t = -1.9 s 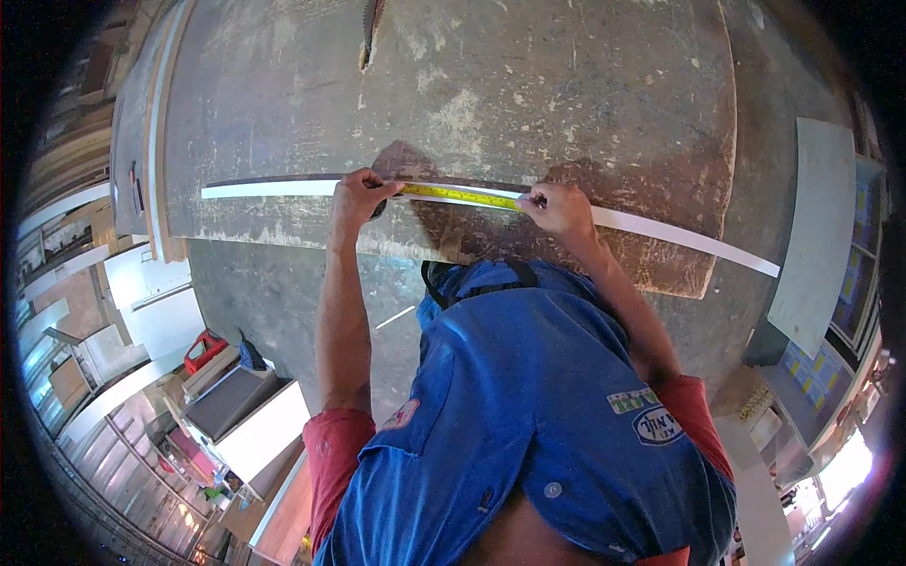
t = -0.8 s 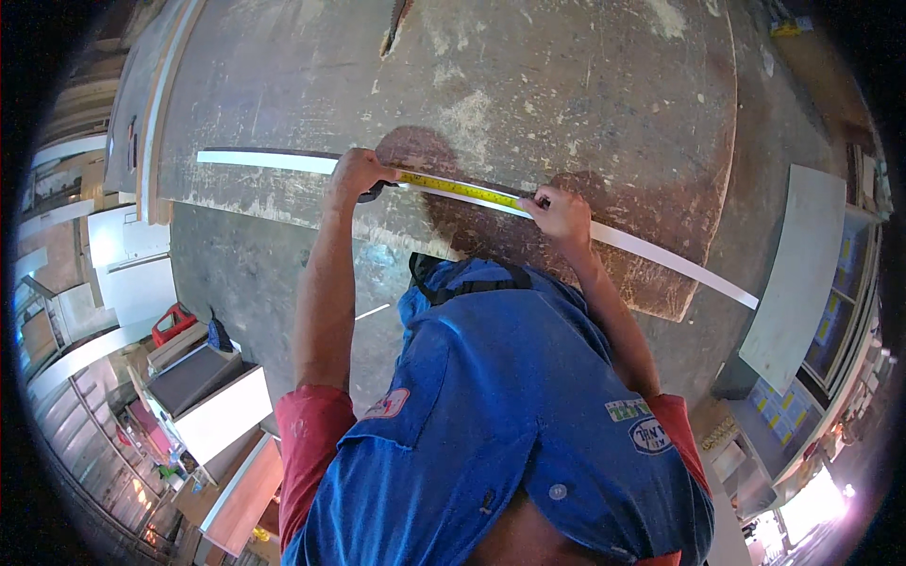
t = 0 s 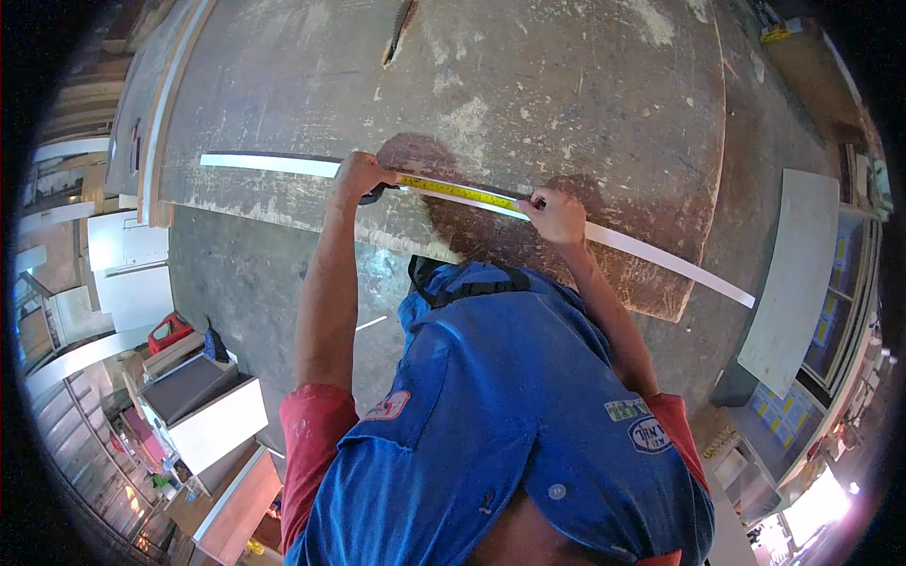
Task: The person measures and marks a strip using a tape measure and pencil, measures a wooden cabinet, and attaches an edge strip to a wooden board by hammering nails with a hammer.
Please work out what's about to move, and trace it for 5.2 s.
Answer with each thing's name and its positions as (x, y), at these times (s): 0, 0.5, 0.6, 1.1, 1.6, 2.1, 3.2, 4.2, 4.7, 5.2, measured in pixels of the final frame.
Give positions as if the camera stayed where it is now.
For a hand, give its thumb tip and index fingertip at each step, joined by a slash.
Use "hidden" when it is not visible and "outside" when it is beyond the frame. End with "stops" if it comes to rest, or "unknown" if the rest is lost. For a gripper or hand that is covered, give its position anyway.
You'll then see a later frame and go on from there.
black tape measure with yellow blade: (372, 192) (373, 193) (373, 192) (372, 193) (369, 191) (369, 190) (469, 218) (415, 201) stops
dark pencil: (538, 202) (538, 202) (538, 202) (539, 202) (560, 193) (538, 213) (607, 196) hidden hidden hidden
left hand: (395, 180)/(377, 180) (395, 179)/(376, 178) (395, 179)/(376, 178) (397, 179)/(377, 178) (395, 177)/(375, 178) (392, 176)/(372, 175) (491, 177)/(490, 200) (418, 168)/(422, 185) stops
right hand: (517, 205)/(535, 204) (517, 205)/(535, 206) (516, 206)/(534, 206) (519, 205)/(535, 204) (542, 187)/(546, 189) (522, 220)/(531, 208) (600, 198)/(596, 188) unknown

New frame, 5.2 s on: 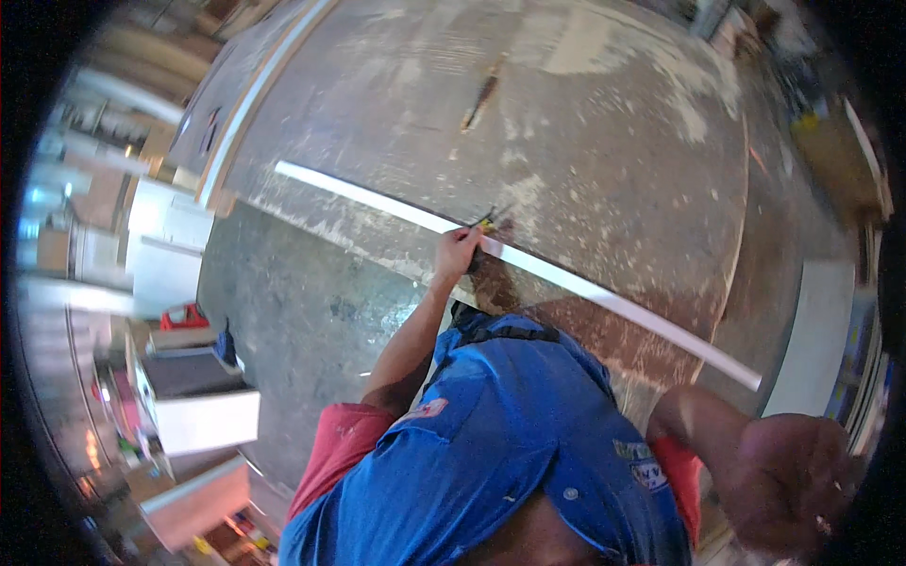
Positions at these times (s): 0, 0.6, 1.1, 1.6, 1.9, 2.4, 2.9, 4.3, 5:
black tape measure with yellow blade: (474, 256) (518, 260) (581, 267) (662, 270) (660, 271) (667, 277) (674, 286) (683, 283) hidden
left hand: (478, 227)/(478, 242) (530, 234)/(528, 239) (499, 232)/(481, 210) (378, 232)/(365, 249) (367, 256)/(372, 266) (369, 268)/(391, 267) (365, 269)/(387, 271) (371, 266)/(391, 268) (369, 265)/(392, 264)

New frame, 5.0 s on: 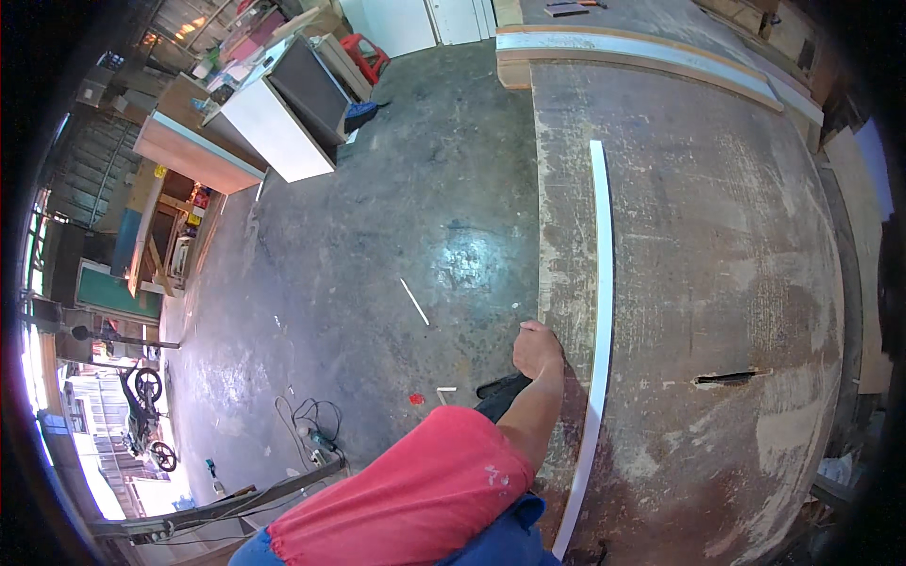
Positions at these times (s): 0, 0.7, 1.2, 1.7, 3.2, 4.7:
black tape measure with yellow blade: hidden hidden outside outside outside (601, 553)

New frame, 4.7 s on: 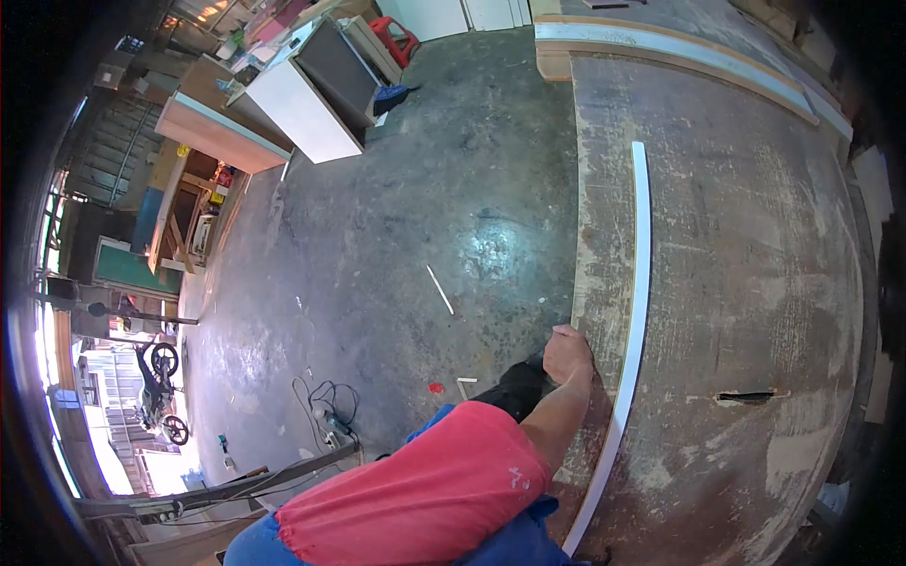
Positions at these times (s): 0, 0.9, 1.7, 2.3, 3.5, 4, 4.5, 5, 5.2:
black tape measure with yellow blade: (603, 560) (626, 537) hidden hidden hidden hidden (243, 259) (222, 338) (217, 366)
left hand: (556, 326)/(564, 342) (577, 334)/(575, 342) (345, 347)/(349, 351) (398, 335)/(401, 336) (337, 311)/(344, 315) (296, 297)/(299, 300) (295, 327)/(303, 330) (253, 390)/(260, 391) (266, 393)/(273, 395)
right hand: (623, 539)/(628, 548) (645, 532)/(649, 526) (533, 354)/(544, 366) (486, 235)/(506, 244) (346, 204)/(359, 202) (316, 201)/(320, 192) (239, 266)/(245, 259) (241, 334)/(245, 327) (233, 344)/(237, 338)

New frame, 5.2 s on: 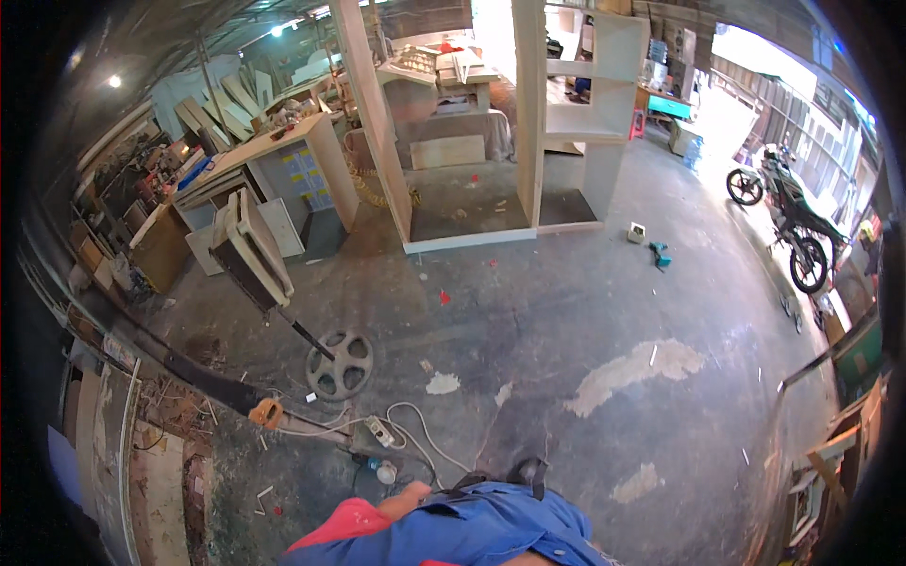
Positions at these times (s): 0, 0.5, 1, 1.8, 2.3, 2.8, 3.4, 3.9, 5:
black tape measure with yellow blade: (582, 487) (608, 333) (574, 261) (520, 167) (546, 99) (528, 54) (525, 51) (540, 52) (561, 62)
left hand: (430, 491)/(426, 487) (470, 403)/(467, 405) (460, 285)/(461, 289) (515, 167)/(517, 173) (405, 112)/(403, 112) (362, 80)/(363, 81) (361, 76)/(362, 77) (333, 94)/(337, 90) (335, 89)/(337, 89)
right hand: (570, 526)/(571, 533) (603, 333)/(610, 340) (572, 322)/(578, 336) (515, 166)/(519, 164) (565, 126)/(565, 122) (575, 83)/(574, 79) (570, 76)/(569, 71) (566, 70)/(565, 65) (560, 63)/(558, 59)

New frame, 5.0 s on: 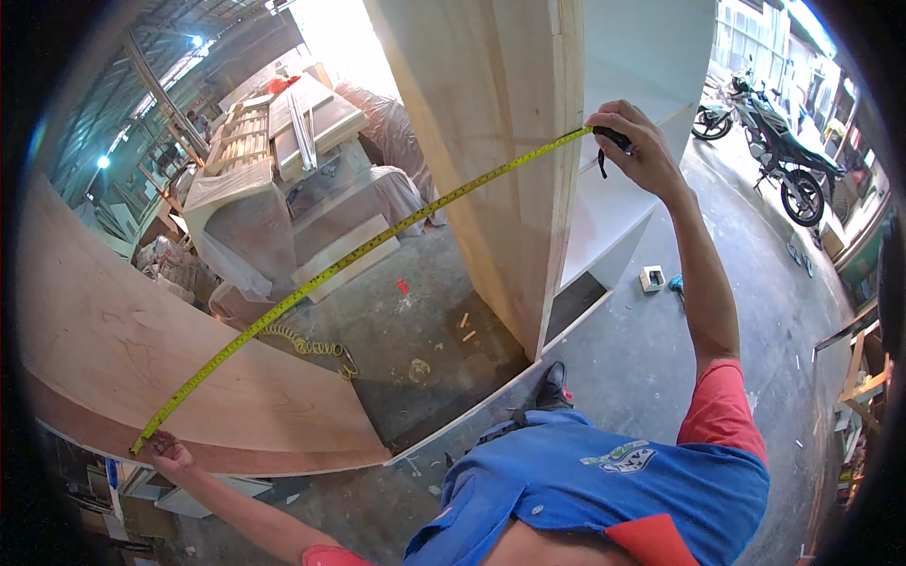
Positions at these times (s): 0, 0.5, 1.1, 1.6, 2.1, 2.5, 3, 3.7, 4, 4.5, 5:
black tape measure with yellow blade: (612, 136) (610, 136) (613, 140) (612, 140) (613, 142) (614, 141) (630, 134) (653, 144) (655, 144) (658, 141) (657, 136)
left hand: (145, 442)/(145, 431) (242, 343)/(248, 328) (389, 220)/(394, 211) (456, 198)/(454, 192) (452, 196)/(452, 192) (457, 201)/(454, 195) (449, 204)/(449, 200) (437, 205)/(439, 201) (433, 201)/(436, 196) stops
right hand: (602, 135)/(592, 123) (600, 133)/(590, 120) (600, 137)/(592, 123) (598, 139)/(589, 124) (599, 141)/(590, 126) (599, 140)/(589, 125) (620, 133)/(610, 118) (640, 141)/(632, 129) (642, 140)/(633, 129) (643, 137)/(634, 127) (641, 132)/(631, 123)

